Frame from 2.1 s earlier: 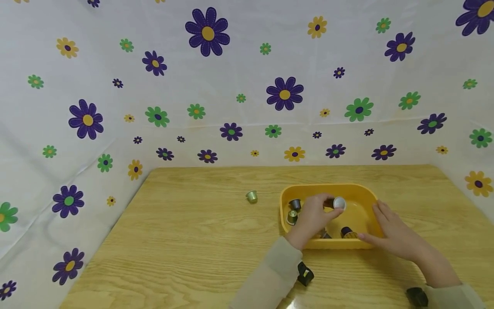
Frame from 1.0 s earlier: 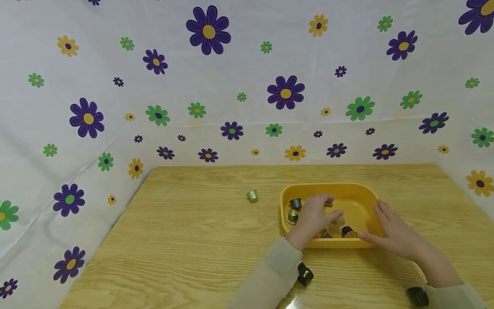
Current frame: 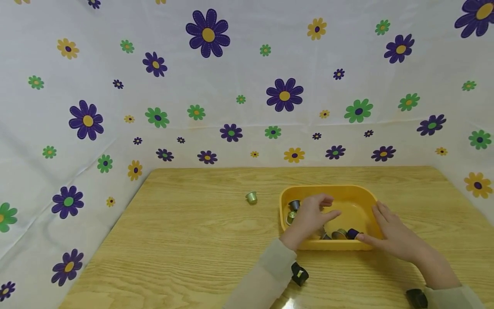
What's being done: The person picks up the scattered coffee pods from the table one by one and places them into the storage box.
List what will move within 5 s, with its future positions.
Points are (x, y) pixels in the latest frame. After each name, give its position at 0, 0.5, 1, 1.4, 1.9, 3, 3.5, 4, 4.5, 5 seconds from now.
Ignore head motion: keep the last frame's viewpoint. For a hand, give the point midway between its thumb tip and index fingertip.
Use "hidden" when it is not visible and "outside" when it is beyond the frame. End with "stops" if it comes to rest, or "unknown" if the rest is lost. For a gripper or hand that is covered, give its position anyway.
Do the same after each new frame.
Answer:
left hand: (324, 203) (315, 205) (309, 209) (303, 211) (292, 211) (270, 209) (260, 202) (250, 194) (247, 189) (247, 195)

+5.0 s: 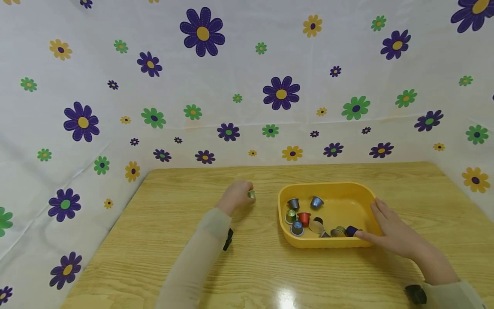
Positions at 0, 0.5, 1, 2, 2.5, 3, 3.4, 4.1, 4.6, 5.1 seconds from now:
light green coffee pod: (251, 194) (253, 198) (254, 194) (274, 192) (299, 198) (316, 200) (319, 200) (315, 210) stops
left hand: (245, 194) (246, 199) (249, 194) (268, 192) (291, 197) (308, 200) (311, 200) (307, 200) (283, 203) unknown

